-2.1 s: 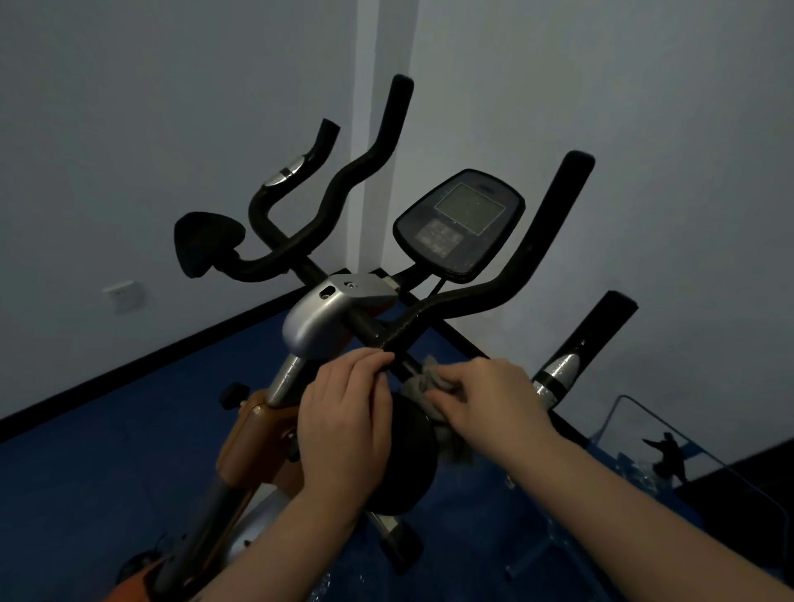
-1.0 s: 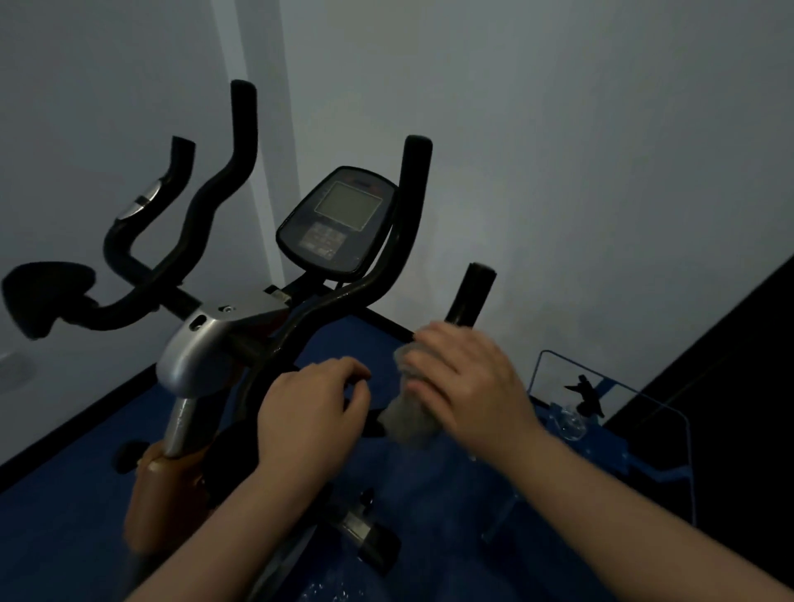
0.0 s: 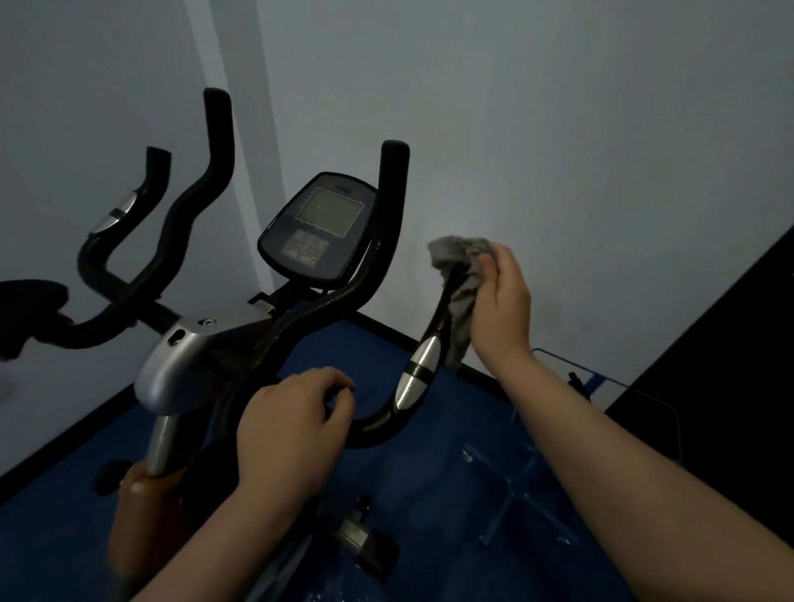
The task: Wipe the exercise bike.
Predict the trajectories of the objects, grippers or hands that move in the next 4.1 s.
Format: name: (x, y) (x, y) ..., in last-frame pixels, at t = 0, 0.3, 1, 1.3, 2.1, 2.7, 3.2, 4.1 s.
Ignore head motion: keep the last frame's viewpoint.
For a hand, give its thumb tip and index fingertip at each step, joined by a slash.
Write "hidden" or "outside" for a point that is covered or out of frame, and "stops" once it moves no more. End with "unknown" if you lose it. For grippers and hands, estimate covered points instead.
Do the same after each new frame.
grey cleaning rag: (462, 279) (421, 401) (324, 451) (322, 442) (196, 418) (271, 288) (272, 336) (220, 374)
left hand: (343, 387)/(353, 387) (346, 384)/(354, 387) (218, 414)/(228, 393) (204, 417)/(208, 398) (179, 436)/(209, 444) (217, 408)/(211, 388) (220, 413)/(210, 393) (210, 408)/(216, 405)
right hand: (484, 256)/(467, 249) (438, 371)/(447, 342) (283, 400)/(276, 390) (291, 409)/(280, 400) (219, 425)/(202, 425) (254, 256)/(252, 231) (259, 308)/(258, 304) (255, 386)/(226, 386)

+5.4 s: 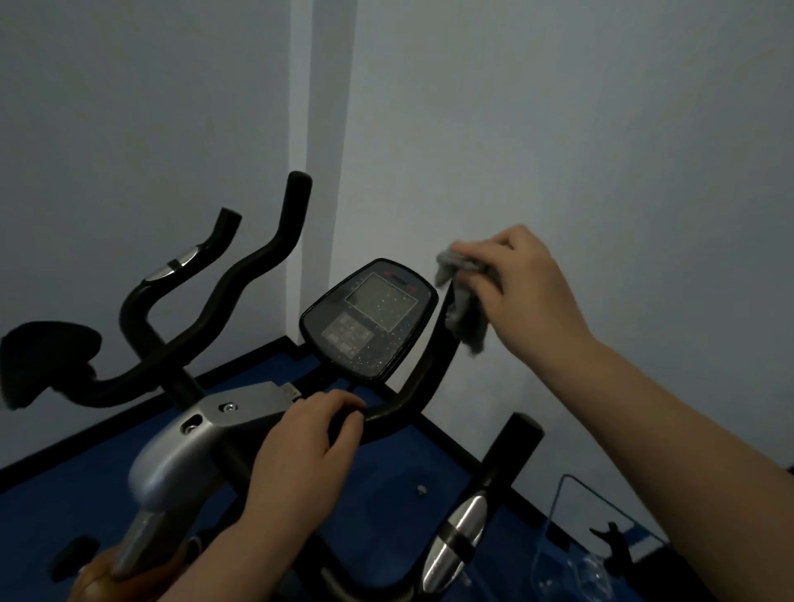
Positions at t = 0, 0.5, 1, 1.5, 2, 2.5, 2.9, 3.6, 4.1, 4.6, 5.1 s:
grey cleaning rag: (463, 295) (469, 302) (422, 371) (420, 358) (424, 365) (410, 387) (399, 413) (223, 502) (232, 448) (224, 460) (249, 462)
left hand: (359, 412)/(371, 408) (364, 415)/(372, 406) (361, 414)/(370, 402) (360, 412)/(370, 404) (358, 412)/(368, 406) (305, 441)/(315, 423) (260, 481)/(279, 454) (165, 533)/(219, 526) (162, 535)/(212, 532) (168, 534)/(212, 537) (168, 532)/(208, 533)
right hand: (463, 263)/(455, 237) (462, 307)/(473, 283) (415, 335)/(423, 316) (409, 364)/(424, 341) (427, 345)/(427, 333) (420, 364)/(419, 351) (407, 377)/(406, 361) (214, 553)/(191, 537) (226, 478)/(222, 471) (219, 486)/(229, 479) (220, 473)/(224, 462)

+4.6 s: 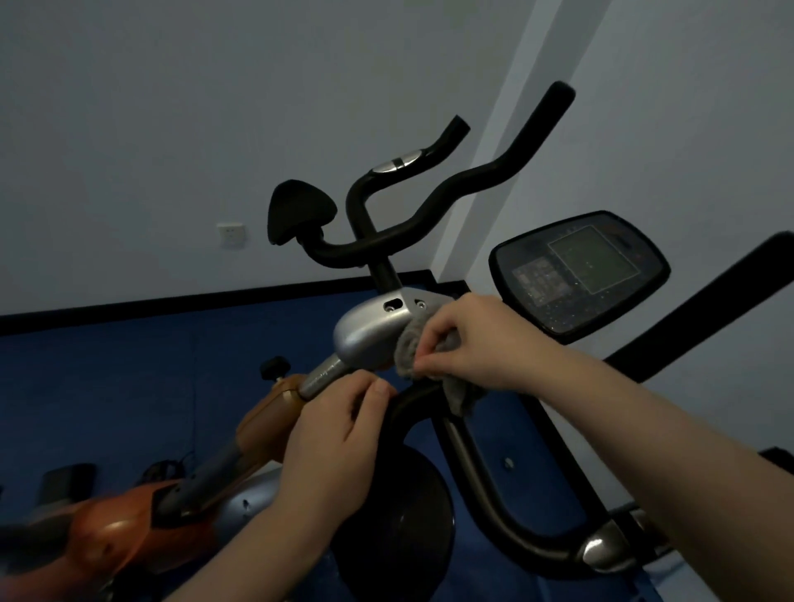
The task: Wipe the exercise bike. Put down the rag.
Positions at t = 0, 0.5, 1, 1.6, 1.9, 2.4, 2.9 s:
grey cleaning rag: (418, 345) (434, 357) (423, 357) (512, 389) (783, 597) outside outside
left hand: (380, 381)/(398, 402) (379, 380)/(397, 397) (384, 382)/(399, 403) (440, 405)/(452, 390) (703, 555)/(705, 528) outside outside
right hand: (408, 365)/(419, 363) (408, 355)/(414, 347) (401, 355)/(403, 349) (525, 396)/(537, 381) outside outside outside

